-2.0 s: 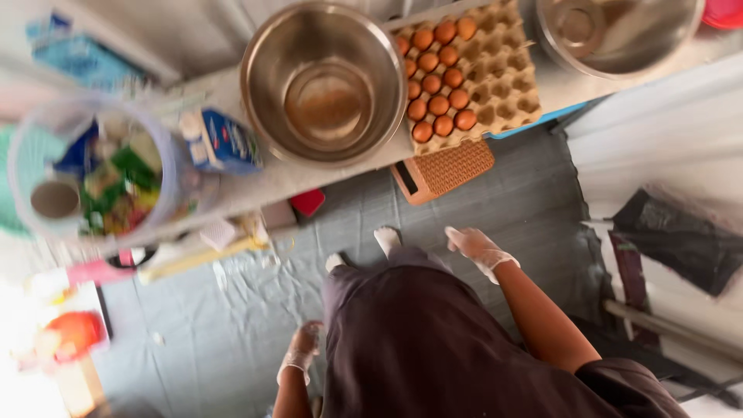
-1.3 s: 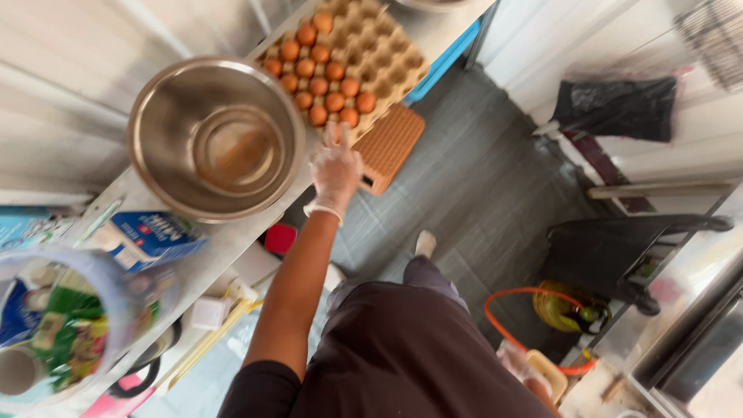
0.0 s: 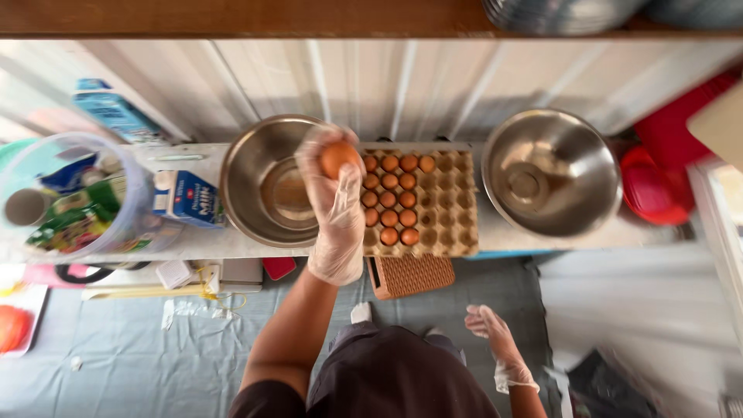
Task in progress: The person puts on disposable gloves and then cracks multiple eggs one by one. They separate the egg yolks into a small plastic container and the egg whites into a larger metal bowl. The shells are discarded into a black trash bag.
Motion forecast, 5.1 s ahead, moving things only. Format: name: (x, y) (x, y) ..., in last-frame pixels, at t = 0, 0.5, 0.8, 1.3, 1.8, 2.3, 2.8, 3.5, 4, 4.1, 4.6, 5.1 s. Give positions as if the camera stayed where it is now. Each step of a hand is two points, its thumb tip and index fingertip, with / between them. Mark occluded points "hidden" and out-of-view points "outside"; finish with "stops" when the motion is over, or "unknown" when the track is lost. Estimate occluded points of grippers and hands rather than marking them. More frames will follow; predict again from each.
brown egg: (338, 159) (315, 80) (313, 72) (336, 59) (367, 181) (365, 351) outside (279, 416) (301, 410) (297, 415) outside (276, 388)
small beige plastic container: (277, 269) (277, 269) (277, 269) (277, 269) (277, 269) (277, 269) (277, 269) (277, 269) (288, 277) (291, 286) (302, 341) (418, 277)
red square lid: (279, 267) (279, 267) (279, 267) (279, 267) (279, 267) (279, 267) (279, 267) (279, 267) (283, 269) (286, 279) (301, 338) (431, 266)
left hand: (352, 173)/(338, 147) (337, 58)/(299, 56) (329, 48)/(293, 50) (346, 40)/(314, 39) (336, 186)/(351, 174) (351, 337)/(369, 325) outside outside/(295, 409) outside/(314, 404) outside/(312, 409) outside (259, 373)/(284, 376)
right hand: (483, 306)/(466, 309) (496, 259)/(477, 268) (505, 246)/(488, 255) (494, 236)/(476, 244) (501, 236)/(483, 246) (440, 262)/(431, 274) (342, 308)/(350, 311) (300, 260)/(313, 255) (293, 256)/(300, 256) (295, 264)/(301, 267) (303, 313)/(303, 307) (458, 253)/(455, 236)

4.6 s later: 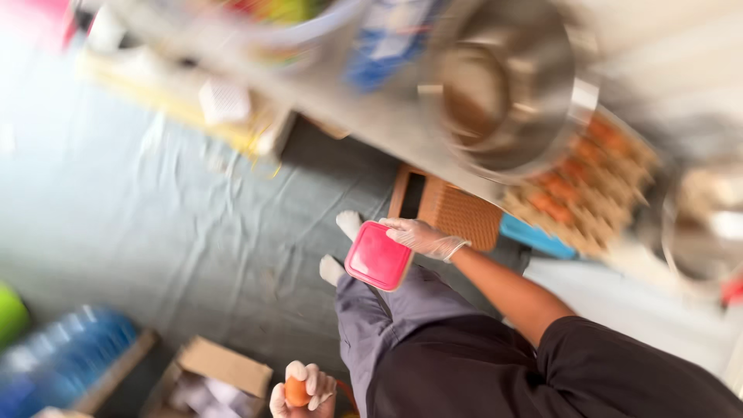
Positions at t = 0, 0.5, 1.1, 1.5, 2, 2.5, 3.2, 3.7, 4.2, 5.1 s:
brown egg: (297, 390) (391, 315) (563, 270) (589, 234) (593, 235) (610, 239) (596, 256) (592, 256) (529, 255) (434, 220)
small beige plastic container: (381, 260) (574, 271) (652, 228) (652, 222) (709, 256) (710, 242) (694, 233) outside (624, 134) (502, 114)
red square lid: (378, 255) (595, 269) (656, 224) (658, 218) (725, 264) (722, 239) (710, 230) outside (623, 132) (617, 81)
left hand: (279, 383)/(303, 375) (381, 293)/(400, 305) (563, 248)/(567, 265) (596, 213)/(593, 231) (603, 214)/(598, 233) (617, 220)/(615, 237) (598, 235)/(606, 251) (591, 237)/(601, 250) (522, 237)/(539, 245) (423, 201)/(444, 211)
right hand: (388, 231)/(381, 221) (634, 272)/(620, 248) (663, 248)/(699, 240) (620, 252)/(670, 187) (683, 296)/outside (687, 262)/outside (680, 257)/(721, 206) (742, 253)/outside (585, 182)/(662, 94) (637, 114)/(611, 48)

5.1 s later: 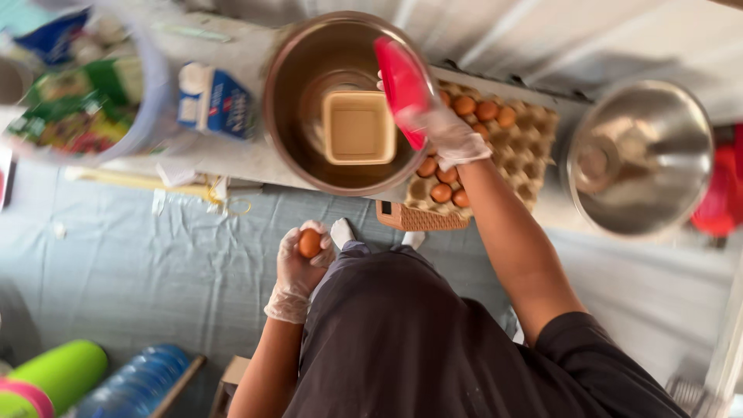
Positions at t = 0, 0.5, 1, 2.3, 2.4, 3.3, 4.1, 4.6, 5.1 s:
brown egg: (310, 243) (376, 221) (513, 198) (630, 187) (654, 181) (626, 185) (379, 118) (367, 120) (363, 115)
red square lid: (402, 89) (516, 163) stops
left hand: (294, 230)/(319, 232) (366, 210)/(385, 206) (505, 178)/(525, 187) (629, 193)/(619, 180) (653, 189)/(639, 177) (625, 194)/(611, 179) (381, 126)/(375, 118) (370, 131)/(365, 119) (367, 124)/(359, 120)
right hand: (410, 121)/(394, 58) (547, 169)/(543, 158) (549, 203)/(556, 171) (632, 191)/(623, 177) (658, 186)/(654, 166) (633, 191)/(627, 171) (378, 126)/(370, 104) (374, 127)/(358, 94) (360, 129)/(359, 92)

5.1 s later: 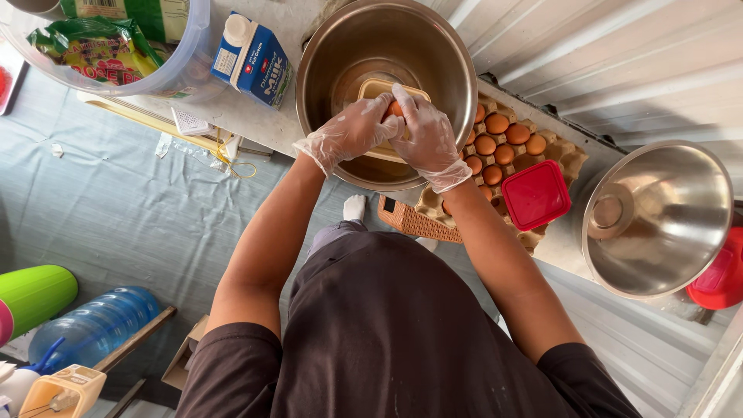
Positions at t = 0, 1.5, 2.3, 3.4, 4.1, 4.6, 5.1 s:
brown egg: (395, 110) (397, 115) (397, 111) (402, 109) (411, 107) (417, 103) (417, 99)
left hand: (397, 120)/(389, 114) (395, 126)/(396, 101) (392, 118)/(392, 94) (384, 115)/(394, 99) (377, 112)/(393, 98) (377, 107)/(391, 91) (376, 111)/(391, 90)
right hand: (388, 123)/(397, 85) (402, 122)/(400, 93) (407, 117)/(398, 97) (417, 108)/(406, 95) (417, 108)/(408, 92) (419, 109)/(414, 84) (421, 115)/(412, 73)

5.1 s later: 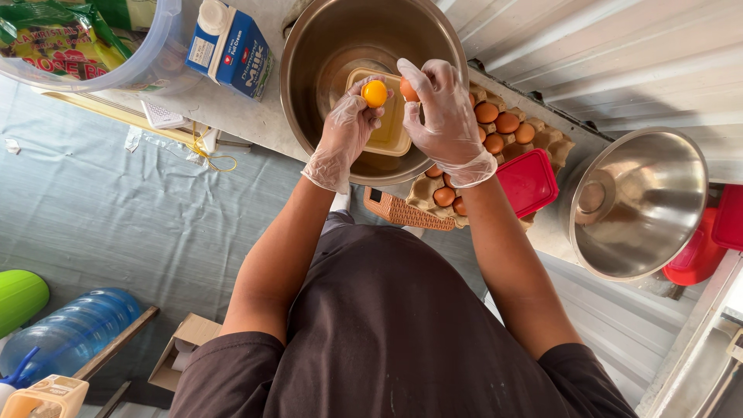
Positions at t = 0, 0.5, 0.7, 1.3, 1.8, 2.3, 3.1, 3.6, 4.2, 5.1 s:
brown egg: (410, 89) (425, 98) (442, 96) (454, 104) (417, 96) (533, 150) (640, 249) (622, 233) (486, 374) hidden
left hand: (364, 102)/(379, 79) (362, 98)/(378, 79) (364, 98)/(380, 79) (360, 94)/(378, 75) (365, 107)/(384, 89) (489, 127)/(510, 122) (610, 198)/(613, 193) (618, 218)/(622, 228) (529, 390)/(551, 385) (495, 369)/(494, 351)
right hand: (414, 106)/(404, 63) (426, 111)/(416, 80) (441, 108)/(437, 75) (451, 118)/(460, 82) (423, 109)/(419, 78) (553, 161)/(534, 130) (647, 258)/(653, 241) (641, 244)/(644, 222) (499, 382)/(502, 371) outside

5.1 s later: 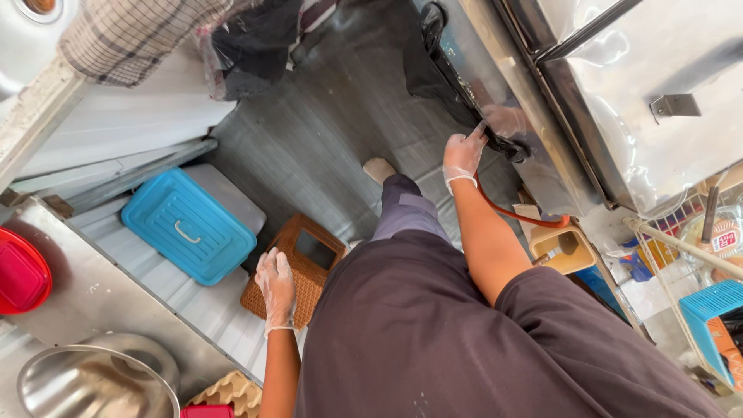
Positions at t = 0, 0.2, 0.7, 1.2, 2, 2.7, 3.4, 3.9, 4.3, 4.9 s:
brown egg: hidden hidden hidden hidden (463, 152) hidden hidden (429, 118) hidden hidden
black trash bag: (450, 84) (451, 82) (444, 98) (442, 97) (438, 89) (435, 94) (439, 97) (436, 98) (432, 98) (448, 92)
left hand: (281, 256)/(274, 248) (280, 247)/(273, 241) (295, 240)/(285, 233) (413, 137)/(403, 142) (404, 113)/(412, 114) (414, 114)/(416, 126) (424, 134)/(423, 137) (409, 126)/(414, 132) (418, 127)/(420, 139) (405, 126)/(401, 121)
right hand: (463, 132)/(483, 116) (459, 144)/(470, 133) (445, 156)/(439, 143) (430, 164)/(423, 146) (460, 139)/(451, 146) (444, 134)/(440, 148) (447, 76)/(455, 85) (440, 107)/(446, 99) (427, 104)/(428, 106) (434, 132)/(435, 133)

